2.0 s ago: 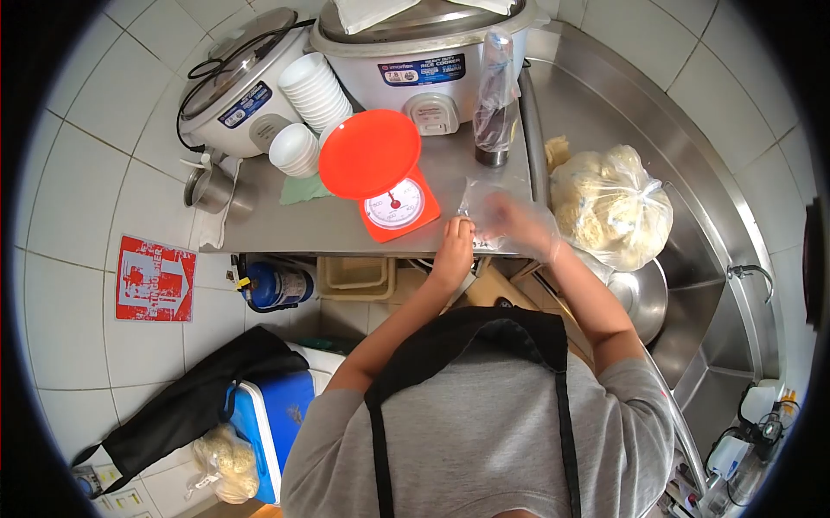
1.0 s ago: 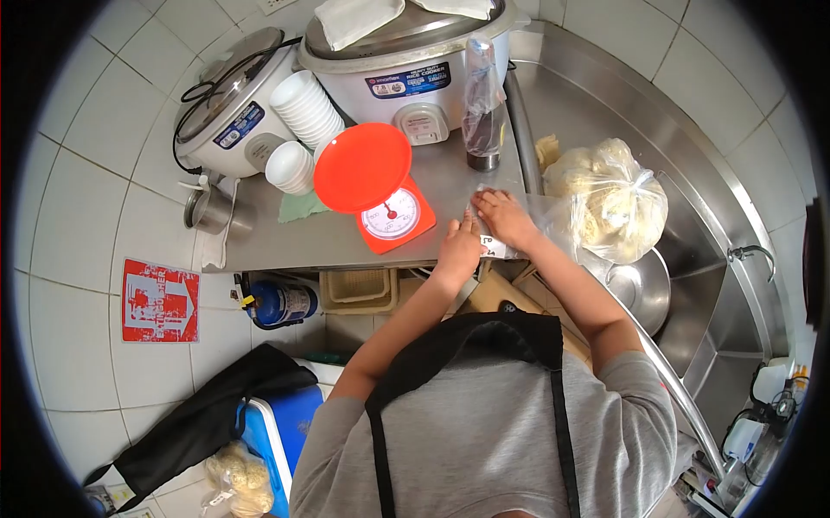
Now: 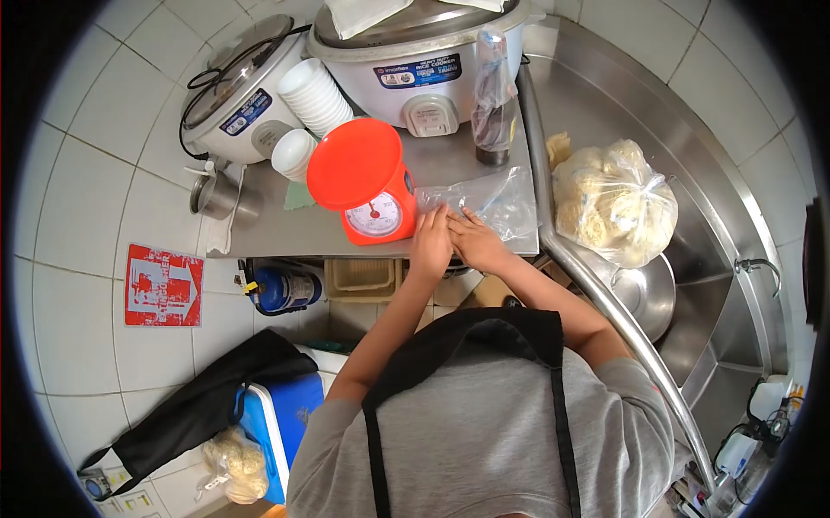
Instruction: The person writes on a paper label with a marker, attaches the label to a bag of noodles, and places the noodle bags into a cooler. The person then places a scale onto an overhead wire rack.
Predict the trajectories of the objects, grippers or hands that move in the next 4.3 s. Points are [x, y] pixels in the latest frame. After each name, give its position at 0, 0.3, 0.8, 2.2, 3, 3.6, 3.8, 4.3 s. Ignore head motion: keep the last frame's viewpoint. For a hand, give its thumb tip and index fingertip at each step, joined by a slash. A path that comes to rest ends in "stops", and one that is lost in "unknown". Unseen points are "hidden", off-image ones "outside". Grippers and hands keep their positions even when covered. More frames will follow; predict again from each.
clear plastic sleeve with paper label: [482, 211] [476, 211] [481, 210] [477, 220] [480, 183] [477, 215] stops
left hand: [451, 226]/[440, 204] [463, 225]/[444, 198] [466, 226]/[442, 197] [485, 227]/[451, 189] [451, 195]/[448, 182] [435, 234]/[434, 236] [434, 234]/[429, 227] [456, 255]/[447, 234]
right hand: [448, 246]/[441, 223] [516, 196]/[530, 171] [536, 226]/[541, 215] [492, 211]/[507, 180] [516, 183]/[515, 177] [525, 217]/[528, 215] stops

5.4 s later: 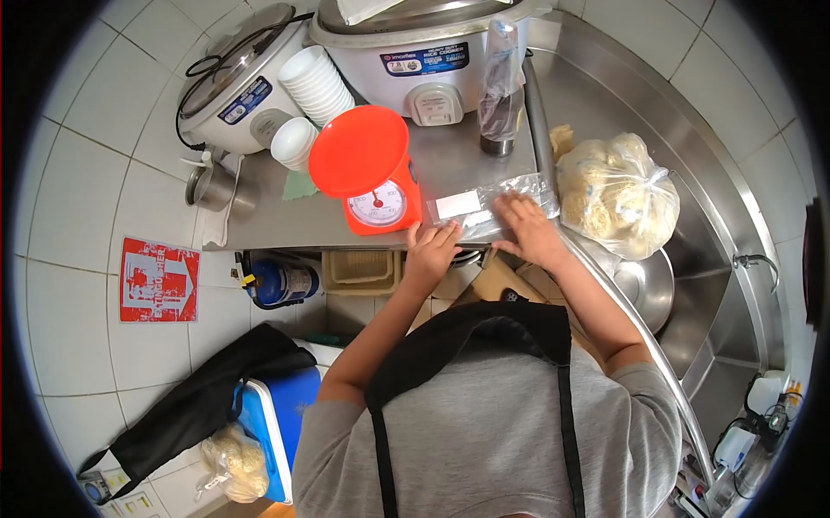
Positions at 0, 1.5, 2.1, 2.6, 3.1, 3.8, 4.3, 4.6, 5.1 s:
clear plastic sleeve with paper label: [488, 208] [481, 207] [488, 215] [484, 216] [485, 212] [488, 206] [493, 215] [508, 264] [663, 427]
left hand: [459, 248]/[458, 229] [464, 233]/[463, 220] [464, 250]/[466, 231] [449, 228]/[448, 226] [471, 246]/[466, 224] [466, 249]/[465, 223] [452, 248]/[457, 236] [444, 242]/[448, 239] [634, 437]/[652, 396]
right hand: [499, 238]/[501, 200] [505, 213]/[506, 209] [498, 233]/[492, 222] [490, 217]/[491, 215] [486, 214]/[487, 207] [500, 221]/[508, 187] [479, 249]/[466, 227] [522, 269]/[524, 267] [651, 441]/[661, 438]

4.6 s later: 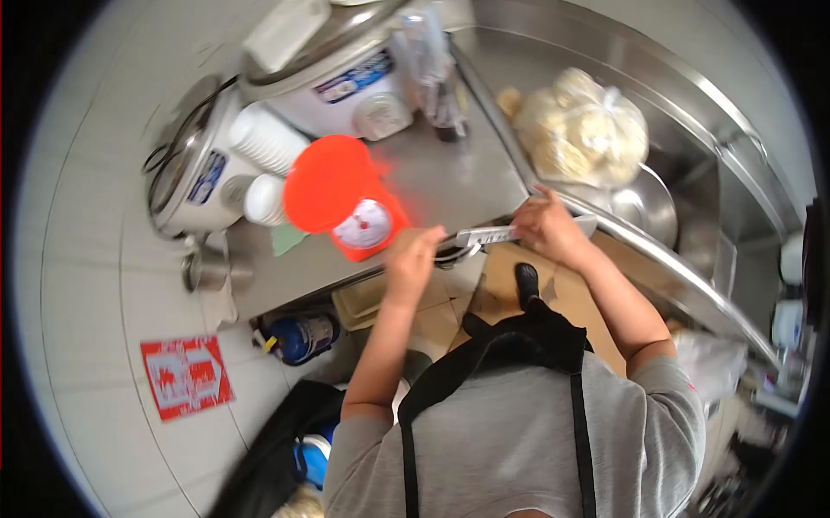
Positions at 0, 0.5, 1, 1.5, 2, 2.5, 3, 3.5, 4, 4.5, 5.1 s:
clear plastic sleeve with paper label: [503, 234] [713, 330] [750, 425] [753, 454] hidden hidden hidden hidden hidden hidden hidden
left hand: [435, 236]/[438, 232] [688, 351]/[690, 304] [736, 427]/[744, 410] [753, 442]/[755, 440] unknown
right hand: [518, 234]/[519, 231] [706, 348]/[714, 341] [758, 422]/[757, 416] unknown

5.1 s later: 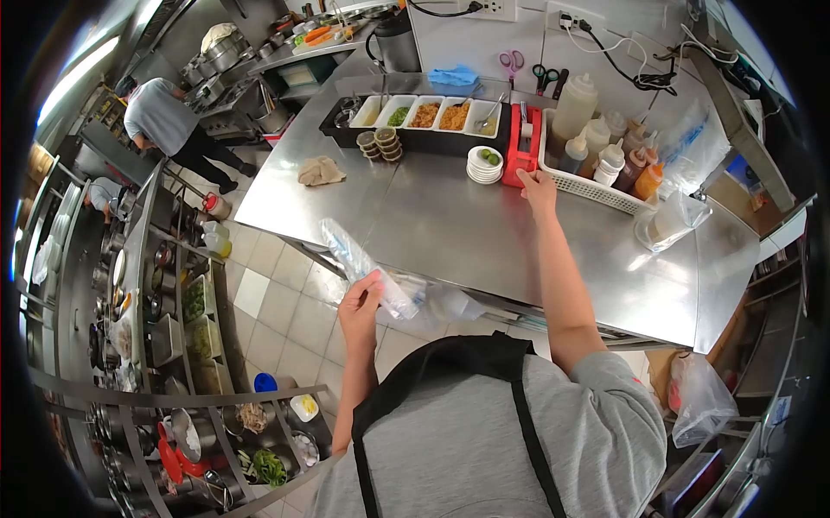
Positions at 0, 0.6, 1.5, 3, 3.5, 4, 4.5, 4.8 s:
clear plastic sleeve with paper label: [367, 268] [407, 215] [421, 191] [739, 374] [760, 348] [782, 335] [796, 300] [802, 289]
left hand: [379, 286]/[375, 272] [442, 245]/[427, 216] [472, 237]/[458, 199] [758, 343]/[756, 344] [772, 319]/[768, 323] [787, 331]/[783, 336] [798, 293]/[796, 297] [801, 276]/[801, 280]
right hand: [519, 170]/[522, 181] [532, 187]/[540, 188] [466, 234]/[480, 228] [709, 420]/[709, 423] [747, 393]/[748, 396] [779, 340]/[780, 328] [795, 307]/[792, 306] [803, 294]/[802, 292]

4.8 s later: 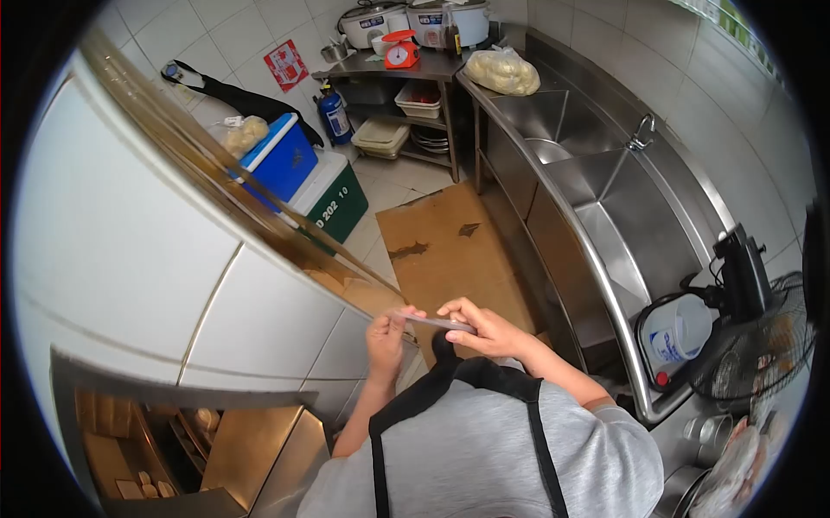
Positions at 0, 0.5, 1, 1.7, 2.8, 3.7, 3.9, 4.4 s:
clear plastic sleeve with paper label: [433, 322] [458, 106] [541, 64] [517, 54] [506, 44] [502, 48] stops
large bag of noodles: [502, 71] [502, 71] [502, 71] [502, 68] [492, 61] stops
left hand: [398, 315]/[411, 311] [354, 149]/[361, 145] [408, 83]/[413, 85] [498, 51]/[496, 51] [498, 47]/[501, 46] [503, 38]/[505, 39] stops
right hand: [449, 333]/[446, 317] [473, 111]/[471, 114] [542, 61]/[545, 63] [521, 49]/[521, 52] [510, 38]/[511, 40] [503, 40]/[507, 41] [508, 44]/[509, 46] [507, 46]/[509, 46]

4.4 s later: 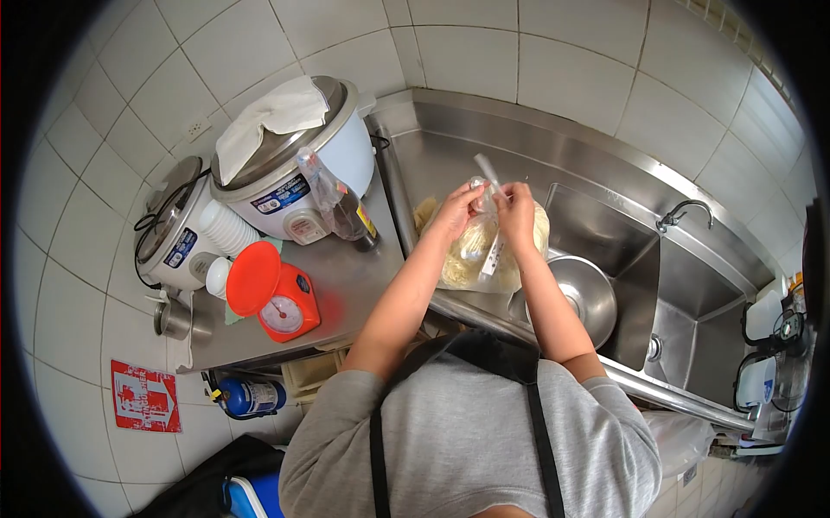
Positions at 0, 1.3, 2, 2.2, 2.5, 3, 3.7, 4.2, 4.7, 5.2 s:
clear plastic sleeve with paper label: [494, 218] [465, 211] [495, 257] [496, 257] [499, 244] [492, 233] [494, 227] [498, 232] [485, 243] [494, 251]
left hand: [479, 187]/[486, 184] [468, 214]/[454, 195] [484, 226]/[485, 227] [490, 231]/[491, 229] [488, 231]/[490, 228] [484, 229]/[483, 226] [485, 230]/[479, 222] [488, 227]/[484, 222] [488, 224]/[483, 215] [481, 211]/[474, 212]
right hand: [497, 195]/[501, 192] [468, 229]/[473, 210] [500, 229]/[492, 227] [500, 226]/[499, 227] [496, 222]/[502, 222] [497, 222]/[494, 226] [495, 226]/[501, 214] [502, 223]/[507, 208] [491, 226]/[499, 209] [485, 236]/[497, 221]

